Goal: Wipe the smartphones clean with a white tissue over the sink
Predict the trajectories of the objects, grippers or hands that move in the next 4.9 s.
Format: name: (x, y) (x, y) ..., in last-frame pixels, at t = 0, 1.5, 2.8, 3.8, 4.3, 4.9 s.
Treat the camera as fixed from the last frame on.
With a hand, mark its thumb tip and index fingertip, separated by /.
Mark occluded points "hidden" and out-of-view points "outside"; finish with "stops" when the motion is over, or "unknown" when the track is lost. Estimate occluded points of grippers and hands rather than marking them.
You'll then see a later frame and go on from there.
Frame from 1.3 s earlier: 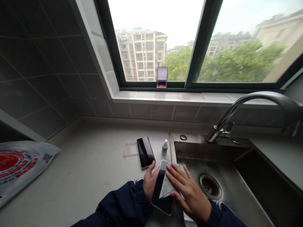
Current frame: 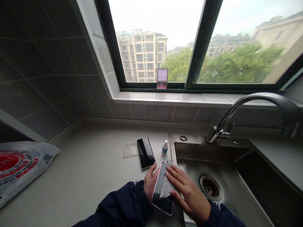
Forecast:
white tissue: (170, 184) (171, 182) (168, 192) (168, 184) (161, 197) (161, 197)
left hand: (158, 161)/(175, 164) (158, 162)/(174, 163) (154, 161)/(172, 165) (159, 165)/(177, 166) (152, 161)/(174, 168) (151, 161)/(169, 163)
right hand: (172, 192)/(166, 173) (172, 190)/(167, 172) (170, 207)/(162, 193) (169, 203)/(164, 175) outside/(155, 194) (163, 226)/(155, 204)

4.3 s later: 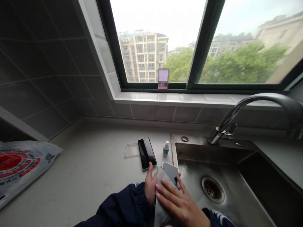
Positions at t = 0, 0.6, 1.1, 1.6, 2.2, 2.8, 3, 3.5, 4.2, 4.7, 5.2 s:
black-screened smartphone with rounded white edges: (167, 188) (166, 185) (169, 194) (169, 194) (169, 197) (168, 196) (168, 196) (169, 198) (170, 200) (170, 201) (168, 196)
white tissue: (162, 199) (162, 198) (168, 186) (171, 182) (172, 186) (175, 182) (175, 182) (173, 183) (173, 183) (174, 184) (178, 184)
left hand: (153, 161)/(175, 169) (152, 161)/(170, 163) (159, 165)/(177, 165) (161, 168)/(176, 168) (165, 171)/(182, 174) (160, 167)/(176, 164) (160, 166)/(177, 165) (162, 169)/(176, 165) (165, 175)/(175, 166) (164, 174)/(175, 166) (163, 172)/(173, 163)
right hand: outside/(156, 195) outside/(156, 205) (172, 194)/(168, 174) (176, 188)/(172, 170) (178, 187)/(172, 172) (183, 178)/(178, 169) (183, 178)/(178, 169) (182, 182)/(176, 170) (181, 182)/(175, 170) (183, 181)/(176, 170) (186, 178)/(179, 172)

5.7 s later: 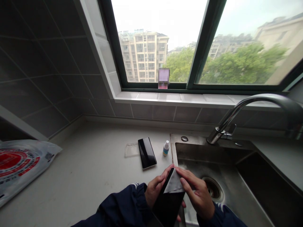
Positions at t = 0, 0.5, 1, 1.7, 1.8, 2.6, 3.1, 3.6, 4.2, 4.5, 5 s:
black-screened smartphone with rounded white edges: (169, 198) (169, 197) (168, 195) (169, 198) (169, 198) (168, 195) (167, 195) (168, 191) (169, 194) stops
white tissue: (175, 183) (175, 183) (176, 183) (172, 183) (172, 183) (170, 181) (170, 181) (165, 192) (168, 184) (170, 181) (168, 184)
left hand: (164, 174)/(174, 164) (164, 173)/(175, 163) (163, 171)/(171, 161) (165, 174)/(175, 166) (165, 175)/(175, 166) (163, 172)/(172, 165) (161, 166)/(174, 165) (155, 161)/(173, 163) (159, 163)/(177, 165) stops
right hand: (182, 180)/(176, 170) (181, 179)/(176, 169) (183, 178)/(177, 171) (179, 183)/(173, 170) (180, 183)/(173, 170) (176, 188)/(170, 170) (173, 194)/(166, 175) (167, 213)/(158, 193) (172, 194)/(166, 177) (175, 188)/(169, 171) (171, 196)/(165, 178)

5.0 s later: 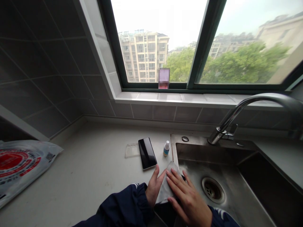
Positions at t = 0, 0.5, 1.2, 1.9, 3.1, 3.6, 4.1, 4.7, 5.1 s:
black-screened smartphone with rounded white edges: (169, 196) (169, 196) (170, 196) (168, 190) (169, 193) (168, 191) (165, 186) (168, 195) (167, 192)
white tissue: (169, 185) (169, 184) (169, 184) (163, 199) (167, 186) (171, 184) (169, 193) (168, 184) (170, 185)
left hand: (160, 164)/(178, 166) (161, 164)/(178, 166) (160, 164)/(179, 167) (151, 162)/(171, 164) (157, 163)/(176, 166) (156, 163)/(173, 162) (154, 161)/(171, 161) (160, 166)/(176, 165) (157, 163)/(175, 164)
right hand: (172, 197)/(165, 178) (174, 193)/(167, 177) (173, 196)/(167, 176) outside/(158, 209) (174, 193)/(166, 179) (176, 189)/(169, 174) (172, 207)/(164, 198) (173, 193)/(169, 173) (174, 193)/(168, 175)

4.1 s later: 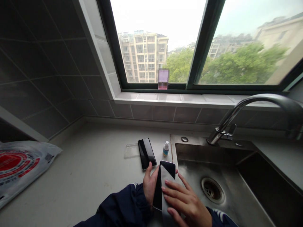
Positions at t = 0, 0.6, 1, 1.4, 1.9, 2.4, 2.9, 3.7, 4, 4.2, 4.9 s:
black-screened smartphone with rounded white edges: (164, 187) (167, 196) (167, 192) (165, 187) (167, 191) (169, 197) (168, 198) (168, 197) (167, 195) (166, 193) (164, 188)
white tissue: (168, 194) (168, 185) (169, 186) (166, 197) (164, 193) (169, 185) (169, 185) (171, 183) (171, 182) (171, 180) (168, 178)
left hand: (153, 162)/(170, 162) (159, 166)/(175, 166) (157, 164)/(174, 164) (154, 162)/(174, 166) (157, 163)/(175, 169) (161, 168)/(179, 168) (163, 169)/(179, 167) (159, 167)/(176, 169) (157, 165)/(176, 167) (155, 164)/(174, 164) (154, 162)/(171, 160)
right hand: (171, 207)/(164, 199) (173, 193)/(168, 174) (174, 193)/(168, 176) (168, 215)/(161, 201) (168, 211)/(159, 189) (172, 195)/(166, 176) (174, 192)/(169, 173) (181, 184)/(175, 172) (182, 183)/(176, 170) (180, 184)/(175, 169) (179, 188)/(173, 173)

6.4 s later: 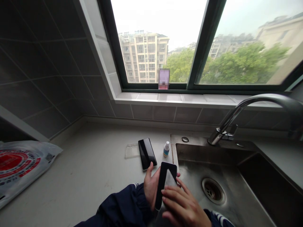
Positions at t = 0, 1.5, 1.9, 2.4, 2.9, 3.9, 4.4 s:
black-screened smartphone with rounded white edges: (166, 187) (170, 192) (172, 196) (170, 199) (169, 197) stops
white tissue: (169, 197) (164, 201) (169, 190) (171, 184) (172, 182) (174, 177) (175, 175)
left hand: (153, 162)/(172, 167) (157, 164)/(178, 167) (159, 166)/(182, 171) (163, 169)/(181, 172) (162, 169)/(178, 170) (160, 168)/(176, 169) (161, 168)/(176, 167)
right hand: (167, 215)/(163, 200) (167, 206)/(160, 189) (171, 196)/(165, 179) (178, 187)/(173, 172) (181, 184)/(176, 170) (184, 178)/(180, 169) (185, 176)/(182, 173)

